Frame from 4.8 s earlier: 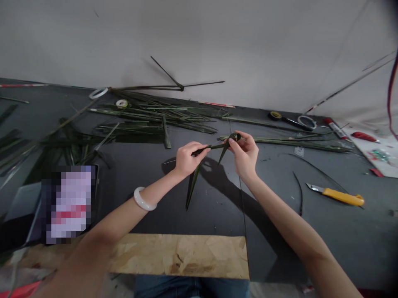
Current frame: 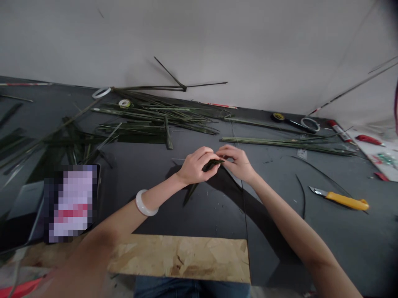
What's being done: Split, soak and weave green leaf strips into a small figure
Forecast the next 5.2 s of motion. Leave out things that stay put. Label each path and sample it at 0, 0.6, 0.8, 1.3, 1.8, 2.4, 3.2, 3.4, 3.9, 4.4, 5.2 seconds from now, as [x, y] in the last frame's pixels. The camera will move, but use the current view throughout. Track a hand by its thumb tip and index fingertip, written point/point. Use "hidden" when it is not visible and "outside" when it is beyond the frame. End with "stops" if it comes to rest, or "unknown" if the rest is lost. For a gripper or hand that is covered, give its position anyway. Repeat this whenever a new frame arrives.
partly woven green leaf figure: [213, 164] [221, 161] [222, 161] [221, 158] [219, 157] [218, 157] [217, 157] [214, 156] [216, 153] [213, 149] [218, 153]
left hand: [218, 165]/[219, 161] [221, 169]/[219, 168] [221, 170]/[221, 168] [220, 167]/[219, 165] [218, 165]/[218, 163] [215, 161]/[216, 162] [214, 159]/[216, 156] [212, 159]/[218, 153] [214, 158]/[216, 156] [211, 153]/[212, 151] [217, 159]/[218, 157]
right hand: [219, 159]/[214, 159] [225, 155]/[215, 156] [228, 154]/[218, 157] [229, 156]/[220, 158] [227, 158]/[219, 159] [223, 157]/[217, 159] [221, 160]/[216, 159] [222, 160]/[216, 161] [228, 161]/[223, 156] [253, 165]/[253, 167] [224, 159]/[223, 153]

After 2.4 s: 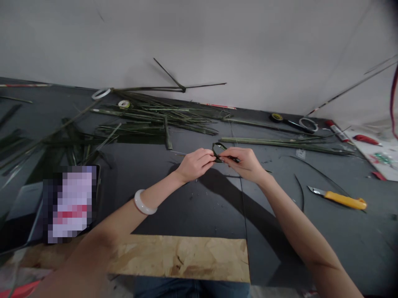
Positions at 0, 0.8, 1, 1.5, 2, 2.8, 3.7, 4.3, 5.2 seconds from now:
partly woven green leaf figure: [217, 157] [216, 157] [214, 156] [216, 153] [212, 149] [218, 153] stops
left hand: [215, 161]/[215, 162] [213, 159]/[215, 156] [212, 159]/[217, 153] [213, 158]/[215, 156] [211, 153]/[211, 152] [216, 159]/[217, 157] stops
right hand: [222, 157]/[216, 159] [220, 160]/[215, 159] [221, 161]/[215, 161] [227, 161]/[222, 156] [252, 165]/[251, 167] [223, 159]/[222, 153] [232, 153]/[235, 149] [234, 151]/[239, 147] [238, 149]/[244, 143]

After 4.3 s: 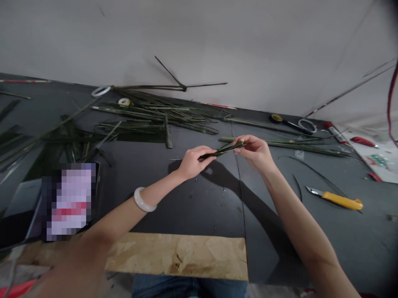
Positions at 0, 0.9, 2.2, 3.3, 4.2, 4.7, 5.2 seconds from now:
partly woven green leaf figure: [218, 152] [218, 152] [215, 150] [217, 145] [218, 146] [212, 143] [218, 150]
left hand: [215, 158]/[218, 154] [215, 157]/[217, 154] [213, 155]/[214, 153] [216, 149]/[216, 147] [219, 151]/[217, 148] [213, 141]/[211, 139] [221, 152]/[220, 150]
right hand: [234, 150]/[239, 147] [238, 148]/[244, 143] [238, 146]/[234, 142] [229, 149]/[228, 141] [222, 155]/[219, 157] [217, 163]/[216, 167] [223, 155]/[218, 155]

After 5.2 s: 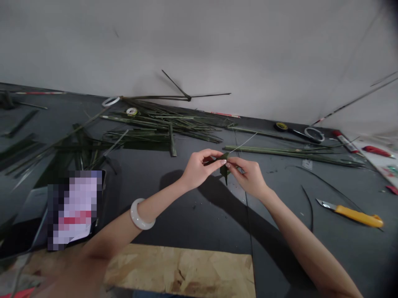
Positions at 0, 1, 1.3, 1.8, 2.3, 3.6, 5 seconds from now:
partly woven green leaf figure: [223, 160] [222, 157] [225, 160] [229, 165] [226, 160] [223, 165] [216, 167]
left hand: [226, 162]/[225, 160] [226, 157]/[223, 154] [225, 161]/[226, 156] [221, 164]/[229, 161] [222, 158]/[226, 153] [226, 171]/[226, 167] [219, 170]/[218, 168]

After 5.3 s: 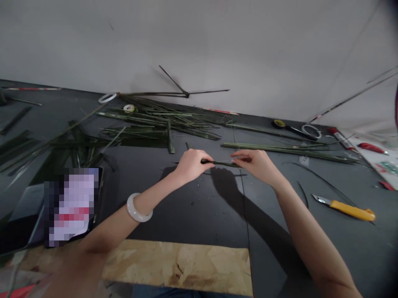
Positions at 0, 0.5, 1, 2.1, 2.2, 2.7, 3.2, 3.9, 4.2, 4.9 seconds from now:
partly woven green leaf figure: [215, 162] [214, 161] [214, 159] [220, 153] [220, 153] [225, 155] [224, 156] [222, 152] [218, 153] [218, 158]
left hand: [214, 164]/[215, 163] [212, 163]/[215, 161] [212, 160]/[214, 159] [218, 157]/[217, 154] [218, 157]/[217, 154] [223, 161]/[222, 157] [222, 160]/[221, 157] [220, 157]/[218, 154] [220, 154]/[217, 151] [221, 158]/[221, 157]
right hand: [233, 159]/[230, 159] [232, 159]/[232, 163] [233, 156]/[231, 148] [231, 156]/[226, 151] [230, 158]/[224, 151] [238, 152]/[243, 142] [242, 149]/[236, 143] [219, 170]/[219, 165] [215, 177]/[216, 174] [217, 168]/[220, 172]

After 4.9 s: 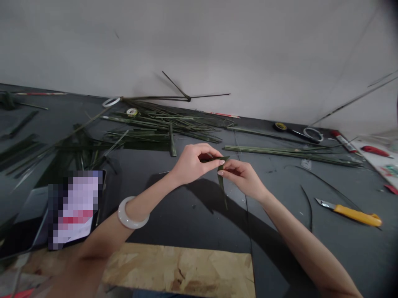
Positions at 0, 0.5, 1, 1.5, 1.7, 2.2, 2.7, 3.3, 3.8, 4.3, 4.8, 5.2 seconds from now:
partly woven green leaf figure: [220, 161] [219, 167] [217, 165] [226, 170] [231, 168] [219, 170] [214, 174] [213, 171] [211, 172] [208, 171] [211, 173] [210, 173]
left hand: [223, 161]/[223, 161] [225, 165]/[230, 167] [223, 163]/[224, 165] [226, 176]/[230, 175] [227, 181]/[233, 182] [218, 176]/[220, 176] [212, 180]/[214, 179] [211, 177]/[213, 177] [209, 174]/[210, 175] [205, 172]/[213, 164] [208, 174]/[214, 171] [207, 173]/[211, 172]
right hand: [218, 172]/[222, 175] [220, 170]/[220, 174] [219, 170]/[222, 175] [229, 166]/[225, 156] [232, 165]/[235, 157] [228, 166]/[223, 169] [222, 174]/[215, 174] [219, 171]/[213, 173] [218, 175]/[209, 175] [217, 179]/[206, 172] [221, 176]/[211, 177] [220, 176]/[210, 174]

